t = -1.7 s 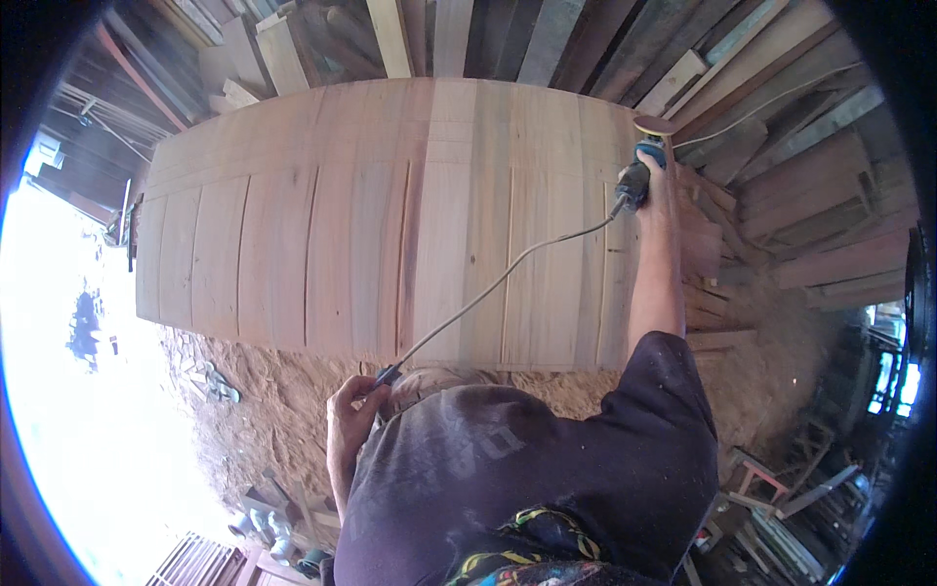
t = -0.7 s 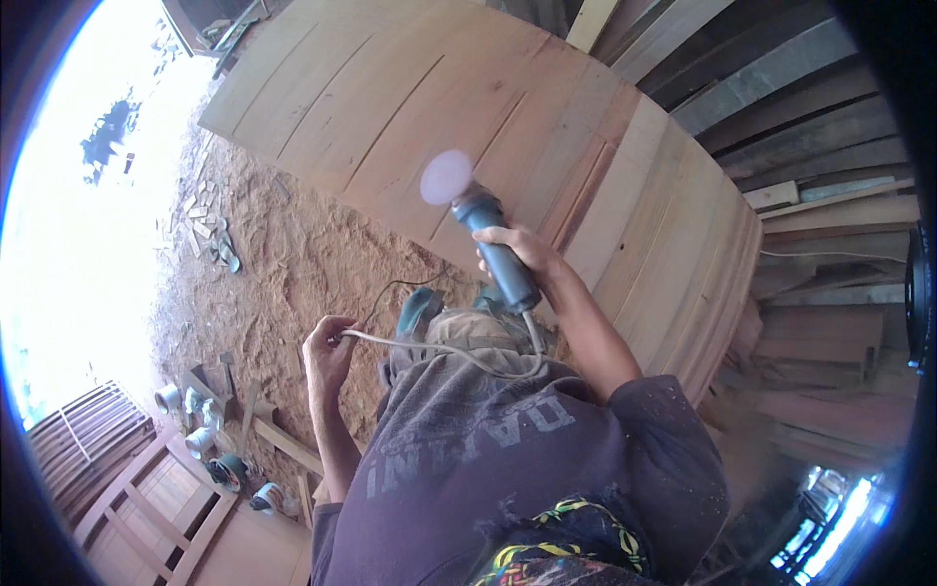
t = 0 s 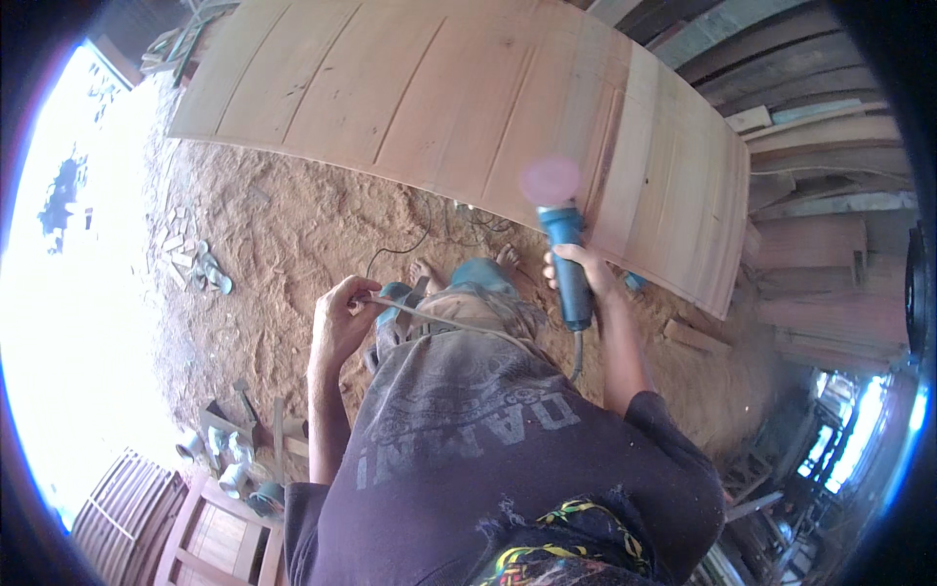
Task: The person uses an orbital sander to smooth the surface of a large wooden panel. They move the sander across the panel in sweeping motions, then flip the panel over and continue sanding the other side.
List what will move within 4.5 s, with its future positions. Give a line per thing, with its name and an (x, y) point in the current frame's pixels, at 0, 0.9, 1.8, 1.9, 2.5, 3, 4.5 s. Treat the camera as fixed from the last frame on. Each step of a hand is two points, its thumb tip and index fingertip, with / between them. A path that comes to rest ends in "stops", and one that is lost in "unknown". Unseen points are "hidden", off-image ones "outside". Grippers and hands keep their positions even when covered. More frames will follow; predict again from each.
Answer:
blue electric disc sander: (565, 249) (438, 133) (433, 30) (421, 30) (394, 93) (297, 101) (235, 52)
grey power cord: (476, 328) (395, 288) (380, 140) (372, 144) (317, 216) (255, 228) (244, 141)
left hand: (382, 303)/(374, 288) (325, 331)/(319, 329) (299, 185)/(296, 184) (292, 189)/(289, 188) (244, 221)/(244, 215) (204, 251)/(204, 248) (195, 192)/(194, 189)
right hand: (557, 245)/(550, 248) (427, 123)/(424, 133) (423, 21)/(427, 37) (409, 23)/(414, 39) (375, 87)/(378, 104) (285, 94)/(295, 106) (221, 59)/(237, 61)

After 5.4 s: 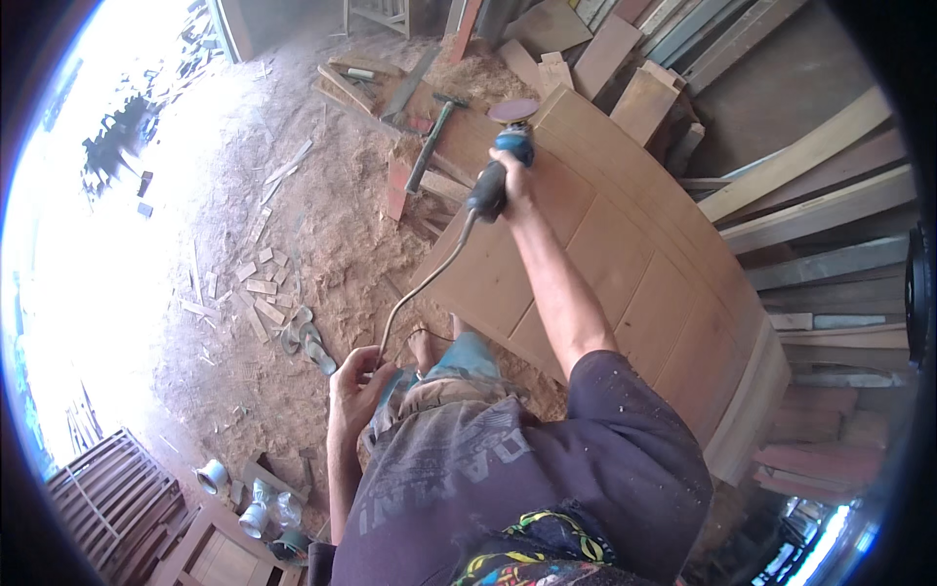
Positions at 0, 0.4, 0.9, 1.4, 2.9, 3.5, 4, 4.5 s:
blue electric disc sander: (502, 161) (589, 154) (654, 368) (498, 369) (648, 436) (699, 458) (742, 416) (756, 445)
grey power cord: (417, 289) (486, 256) (536, 382) (422, 431) (571, 448) (662, 448) (692, 425) (697, 432)
left hand: (389, 367)/(381, 354) (425, 344)/(417, 330) (450, 342)/(453, 321) (376, 391)/(384, 369) (564, 410)/(576, 393) (637, 426)/(638, 411) (665, 430)/(663, 417) (662, 438)/(655, 425)
right hand: (492, 148)/(491, 160) (584, 140)/(579, 153) (654, 355)/(643, 361) (490, 377)/(494, 361) (652, 433)/(642, 428) (706, 452)/(695, 451) (747, 411)/(737, 412) (761, 437)/(755, 440)

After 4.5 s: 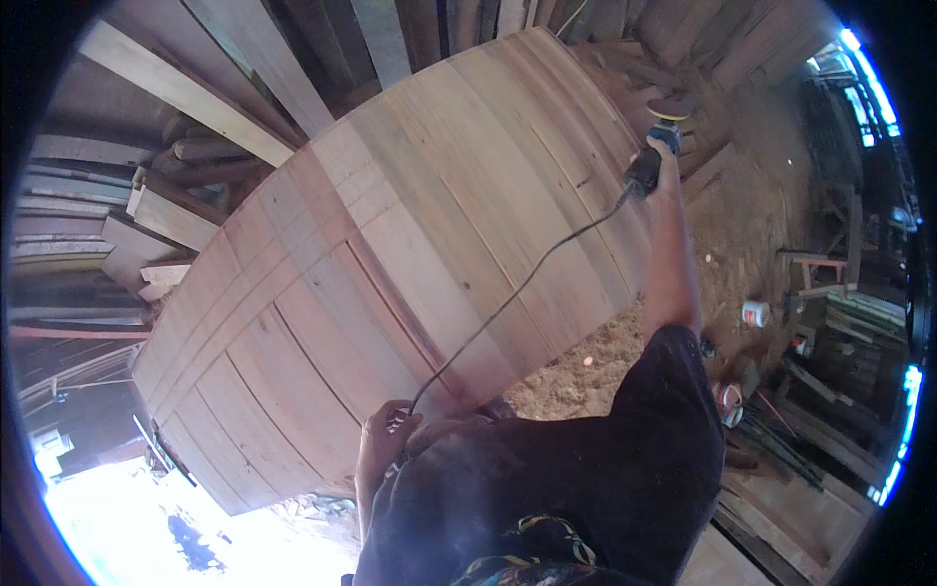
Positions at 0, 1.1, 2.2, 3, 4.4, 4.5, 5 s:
blue electric disc sander: (656, 149) (258, 325) (225, 446) (180, 470) (215, 464) (212, 466) (179, 503)
dark-handled hammer: (176, 464) (176, 464) (176, 464) (176, 464) (227, 505) (234, 502) (208, 477)
grey power cord: (515, 293) (363, 399) (340, 488) (281, 501) (201, 505) stops
left hand: (416, 417)/(406, 405) (379, 488)/(378, 484) (395, 520)/(392, 516) (301, 517)/(293, 510) (240, 515)/(253, 517) (245, 511)/(258, 514) (208, 509)/(216, 482)
right hand: (646, 133)/(646, 145) (292, 273)/(307, 269) (225, 360)/(235, 397) (194, 406)/(202, 412) (201, 465)/(212, 452) (199, 466)/(211, 453) (185, 478)/(188, 463)

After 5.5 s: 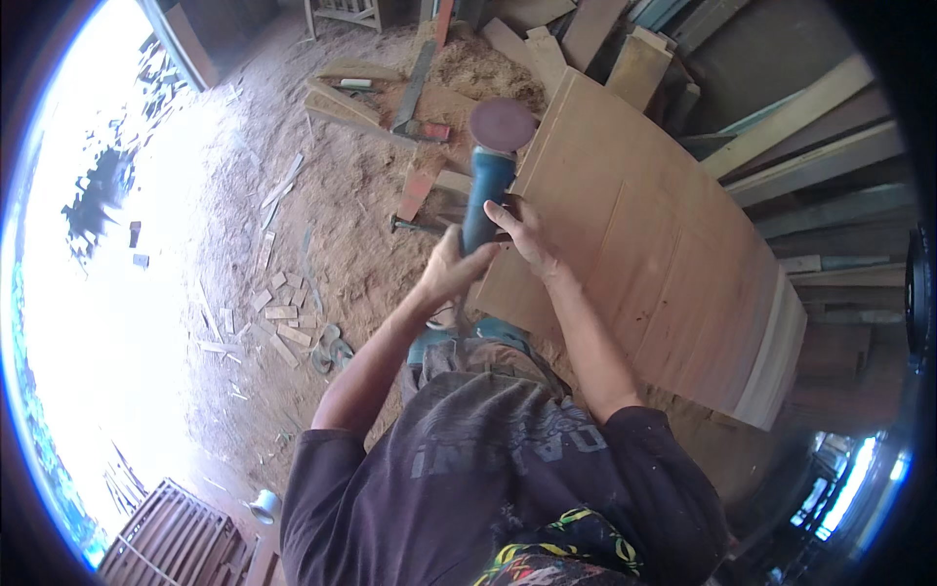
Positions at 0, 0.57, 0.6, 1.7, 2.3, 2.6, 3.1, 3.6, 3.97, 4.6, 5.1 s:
blue electric disc sander: (489, 188) (484, 135) (484, 134) (468, 133) stops
large grooved wooden panel: (659, 249) (659, 249) (659, 249) (659, 249) (659, 249) (659, 249) (659, 249) (649, 274) (646, 282) (663, 302) (675, 301)
left hand: (494, 245)/(477, 237) (476, 180)/(460, 178) (475, 181)/(458, 177) (431, 179)/(410, 160) (392, 308)/(370, 306) (544, 347)/(539, 346) (599, 349)/(592, 351) (585, 361)/(578, 367) (577, 364)/(572, 368) (570, 368)/(562, 359) (578, 344)/(575, 336)
right hand: (492, 200)/(488, 200) (589, 312)/(584, 316) (588, 312)/(583, 316) (587, 311)/(581, 316) (692, 360)/(687, 364) (696, 340)/(697, 344) (707, 315)/(709, 312) (726, 211)/(733, 204) (728, 209)/(727, 206) (734, 345)/(746, 340) (718, 403)/(708, 397)

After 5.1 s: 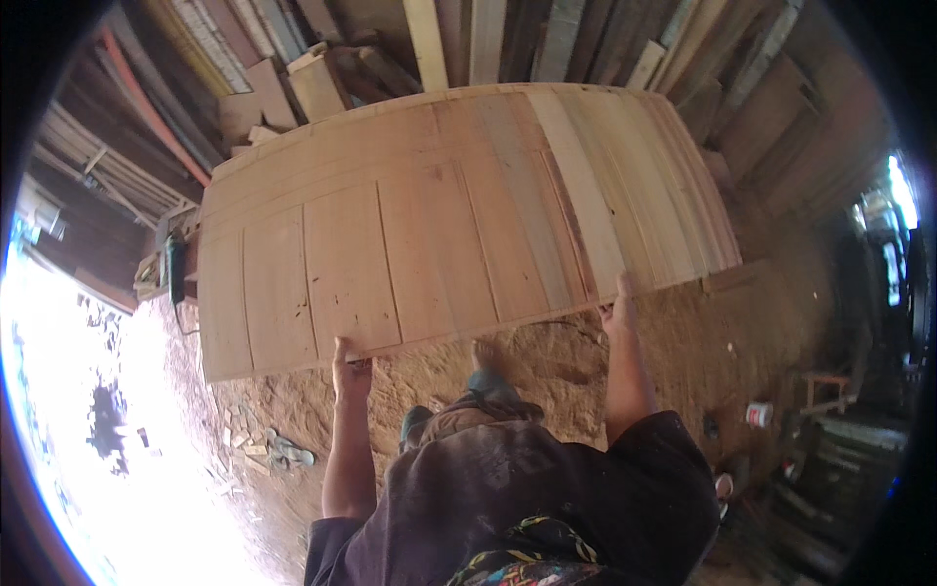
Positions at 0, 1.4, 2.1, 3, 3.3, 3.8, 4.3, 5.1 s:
large grooved wooden panel: (461, 220) (482, 338) (462, 342) (423, 134) (409, 184) (394, 169) (386, 117) (428, 119)
left hand: (335, 337)/(346, 332) (337, 465)/(338, 451) (281, 466)/(249, 438) (116, 142)/(133, 160) (204, 218)/(182, 267) (75, 210)/(122, 208) outside (337, 3)/(317, 15)
right hand: (620, 275)/(614, 277) (661, 391)/(658, 382) (769, 349)/(741, 361) (820, 102)/(804, 101) (835, 177)/(808, 180) (846, 134)/(825, 137) outside outside

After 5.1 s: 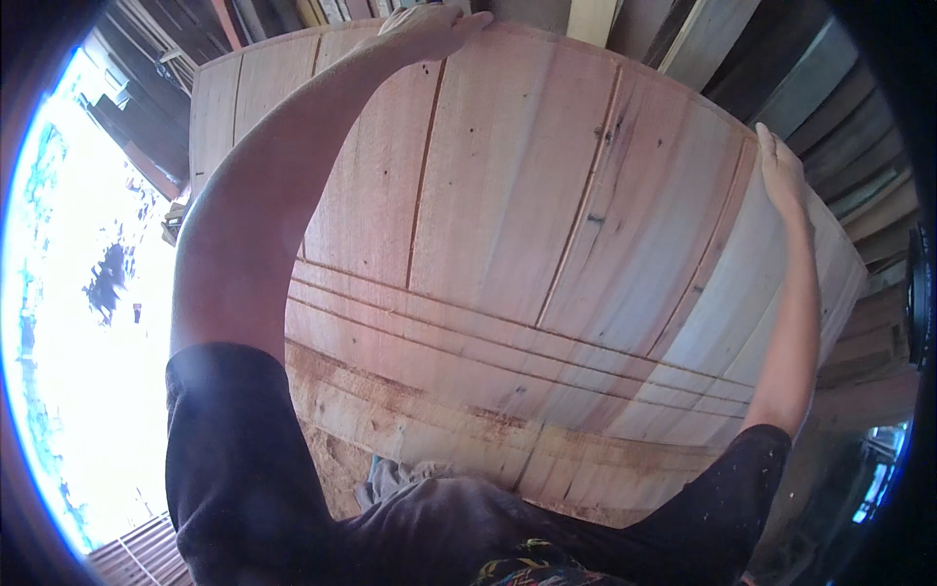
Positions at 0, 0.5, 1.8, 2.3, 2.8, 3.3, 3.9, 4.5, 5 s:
blue electric disc sander: (193, 239) (193, 239) (193, 239) (193, 239) (193, 239) (193, 239) (193, 239) (193, 239) (217, 231)
large grooved wooden panel: (527, 234) (515, 277) (472, 297) (438, 304) (470, 288) (473, 300) (448, 308) (455, 305) (455, 305)
grey power cord: hidden (181, 306) (181, 306) (181, 306) (181, 306) (181, 306) (181, 306) (193, 289) (229, 305)
left hand: (474, 19)/(446, 21) (490, 91)/(489, 83) (304, 405)/(274, 418) (349, 411)/(355, 410) (360, 401)/(372, 392) (295, 396)/(318, 392) (287, 367)/(304, 380) (203, 294)/(202, 294) (235, 267)/(225, 253)
right hand: (761, 123)/(760, 132) (710, 152)/(715, 164) (497, 125)/(510, 125) (460, 163)/(480, 154) (515, 370)/(529, 338) (528, 417)/(545, 396) (534, 427)/(550, 407) (424, 404)/(452, 398) (331, 427)/(350, 424)

